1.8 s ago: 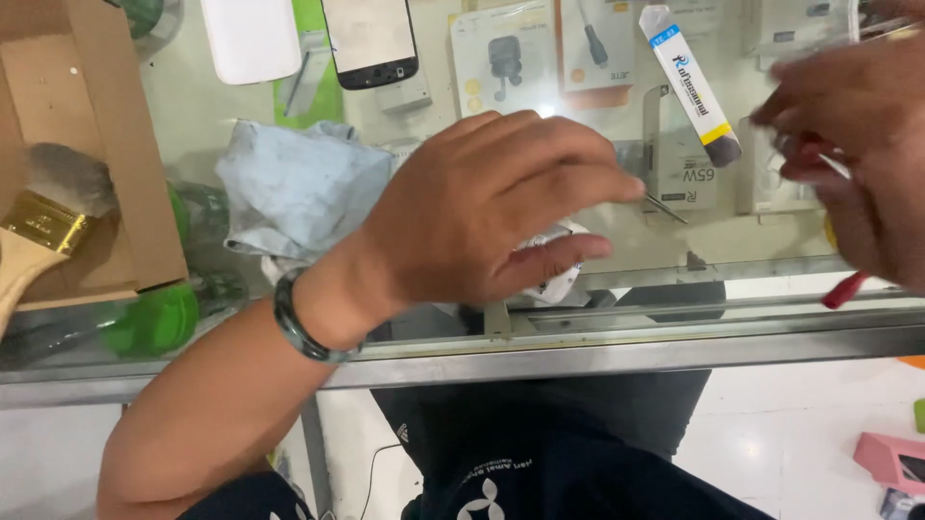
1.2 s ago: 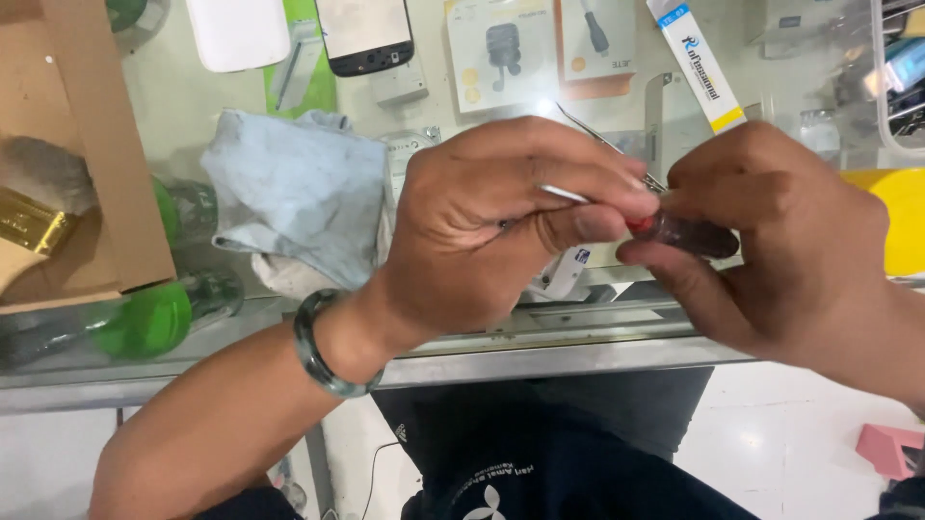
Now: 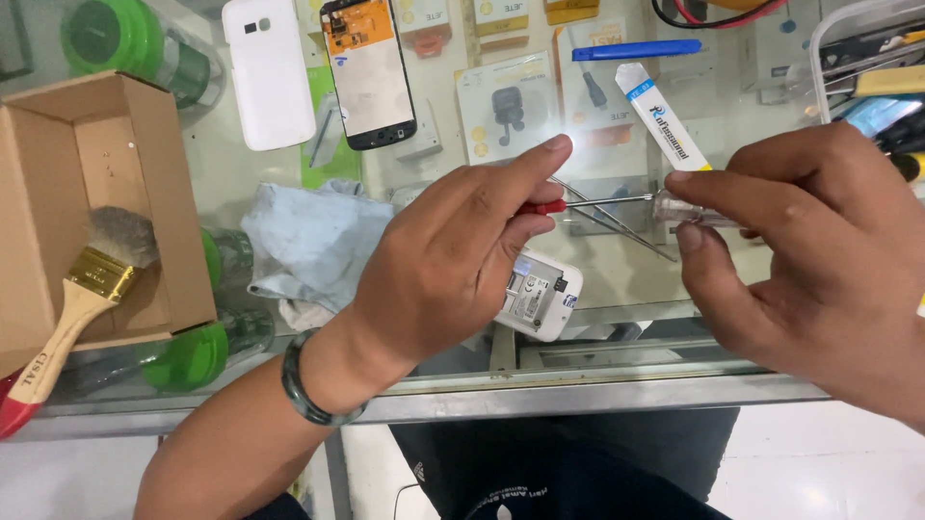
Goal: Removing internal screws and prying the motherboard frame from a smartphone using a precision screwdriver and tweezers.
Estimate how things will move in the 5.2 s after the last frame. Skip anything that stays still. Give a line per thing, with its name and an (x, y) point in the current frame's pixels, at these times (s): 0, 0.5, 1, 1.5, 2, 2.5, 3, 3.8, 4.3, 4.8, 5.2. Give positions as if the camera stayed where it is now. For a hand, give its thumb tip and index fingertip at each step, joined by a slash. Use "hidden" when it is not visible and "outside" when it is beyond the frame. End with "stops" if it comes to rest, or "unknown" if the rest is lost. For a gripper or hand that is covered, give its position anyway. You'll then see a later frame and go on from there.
white smartphone body: (529, 289) (529, 289) (529, 289) (546, 305) (544, 298) (540, 297) (540, 297) (541, 296) (536, 294) stops
clear screwdriver handle: (694, 211) (671, 271) (726, 292) (727, 323) (750, 362) (711, 370) (652, 416) (716, 395) (731, 321) (704, 287) (639, 259)
screwdriver shaft with red collar: (556, 207) (594, 260) (608, 277) (618, 312) (630, 335) (606, 322) (600, 344) (611, 327) (624, 281) (513, 165) (536, 216)
left hand: (540, 207)/(555, 159) (568, 260)/(582, 223) (584, 277)/(602, 234) (539, 278)/(582, 268) (547, 279)/(583, 267) (531, 268)/(578, 265) (534, 268)/(581, 265) (536, 273)/(581, 268) (604, 280)/(601, 253) (519, 196)/(518, 120) (549, 237)/(568, 211)
right hand: (691, 226)/(685, 172) (632, 283)/(646, 257) (660, 333)/(664, 262) (686, 341)/(662, 289) (711, 313)/(685, 303) (631, 359)/(636, 334) (624, 406)/(648, 392) (669, 380)/(639, 349) (687, 330)/(672, 285) (711, 306)/(703, 262) (618, 285)/(640, 226)

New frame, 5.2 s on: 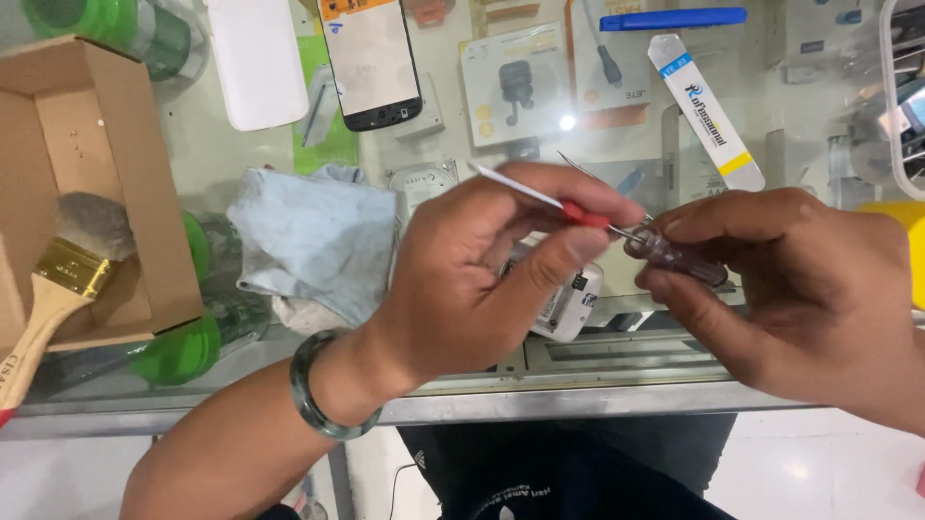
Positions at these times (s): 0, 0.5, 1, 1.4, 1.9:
white smartphone body: (556, 296) (556, 296) (556, 296) (577, 307) (575, 309)
clear screwdriver handle: (676, 257) (674, 256) (811, 308) (780, 341) (755, 351)
screwdriver shaft with red collar: (567, 209) (582, 236) (630, 258) (655, 317) (632, 319)
left hand: (592, 238)/(612, 208) (597, 234)/(646, 210) (608, 253)/(632, 221) (572, 272)/(598, 273) (575, 326)/(585, 293)
right hand: (651, 284)/(680, 221) (635, 282)/(662, 232) (746, 337)/(783, 291) (736, 362)/(716, 321) (726, 400)/(696, 327)

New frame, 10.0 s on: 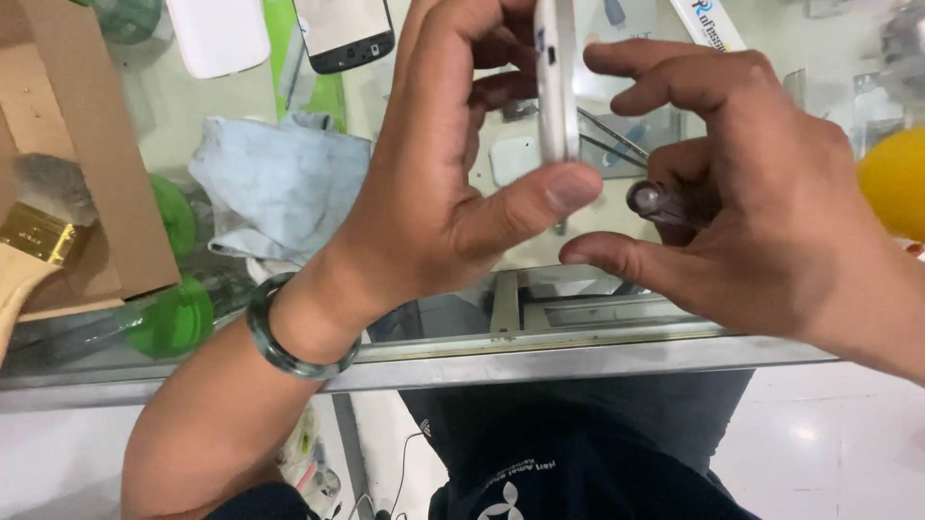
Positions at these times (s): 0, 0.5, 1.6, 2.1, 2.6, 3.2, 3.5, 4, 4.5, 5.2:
white smartphone body: (556, 79) (596, 96) hidden (703, 100) (699, 68) (695, 84) (688, 86) (688, 91) (672, 86) (617, 159)
clear screwdriver handle: (665, 204) (710, 142) hidden hidden hidden hidden hidden hidden hidden (758, 176)
left hand: (581, 181)/(547, 12) (454, 34)/(517, 8) (384, 17)/(501, 8) (568, 119)/(548, 8) (589, 158)/(535, 35) (597, 172)/(552, 39) (595, 173)/(549, 40) (597, 188)/(564, 51) (576, 163)/outside (524, 203)/(453, 77)
right hand: (572, 258)/(639, 104) (615, 179)/(614, 40) unknown

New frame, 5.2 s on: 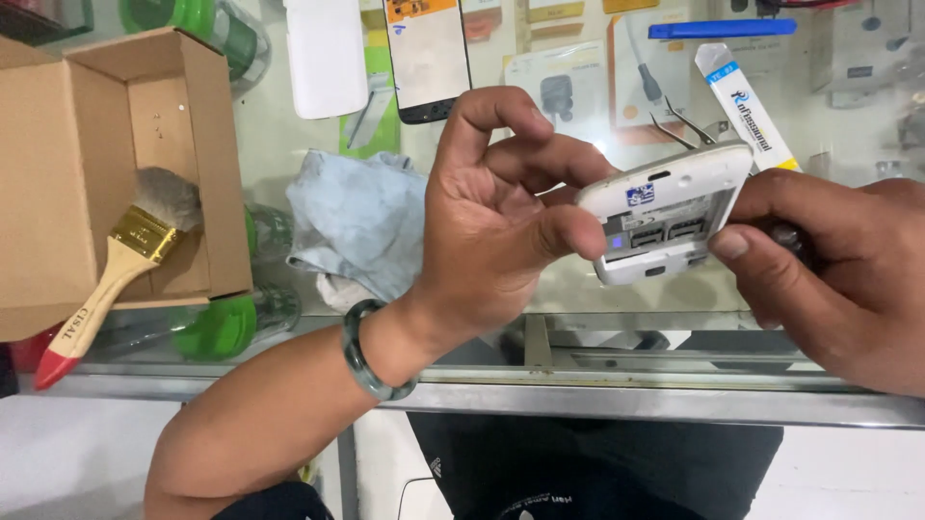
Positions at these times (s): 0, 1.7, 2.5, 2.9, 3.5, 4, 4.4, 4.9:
white smartphone body: (665, 214) (616, 242) (606, 242) (606, 249) stops
clear screwdriver handle: (788, 240) (895, 333) (849, 385) (835, 414) (796, 428) (773, 434) (771, 437) (794, 421)
screwdriver shaft with red collar: hidden (750, 271) (709, 271) (704, 288) (688, 286) (683, 294) (682, 296) (691, 288)
left hand: (593, 241)/(537, 137) (629, 250)/(625, 169) (625, 250)/(625, 184) (622, 249)/(630, 190) stops
right hand: (725, 231)/(719, 247) (853, 343)/(843, 329) (830, 435)/(827, 378) (914, 252)/(771, 282) (751, 455)/(864, 469) (715, 437)/(822, 456) (732, 469)/(786, 468) (795, 492)/(769, 467)

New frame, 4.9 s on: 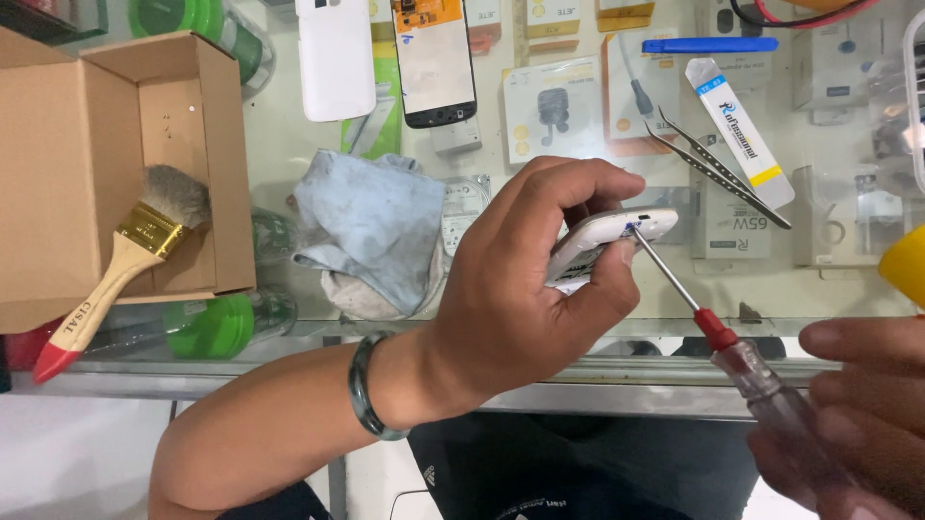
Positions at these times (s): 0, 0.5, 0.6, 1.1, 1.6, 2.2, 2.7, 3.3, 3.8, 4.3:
white smartphone body: (604, 241) (605, 238) (604, 239) (603, 237) (603, 237) (598, 230) (600, 228) (583, 202) (584, 110) (567, 138)
clear screwdriver handle: (783, 422) (787, 419) (787, 419) (764, 418) (738, 422) (746, 420) (752, 418) (788, 375) (698, 235) (661, 245)
screwdriver shaft with red collar: (684, 293) (684, 291) (683, 292) (676, 292) (671, 293) (666, 285) (664, 279) (654, 237) (629, 184) (650, 225)
left hand: (622, 246)/(625, 186) (622, 243)/(626, 183) (621, 243)/(624, 180) (619, 240)/(620, 180) (618, 242)/(621, 181) (611, 241)/(617, 173) (615, 237)/(624, 174) (599, 208)/(602, 150) (556, 154)/(601, 135) (637, 196)/(661, 192)
right hand: (786, 492)/(760, 467) (770, 450)/(825, 421) (755, 436)/(845, 466) (762, 483)/(800, 437) outside/(764, 430) unknown

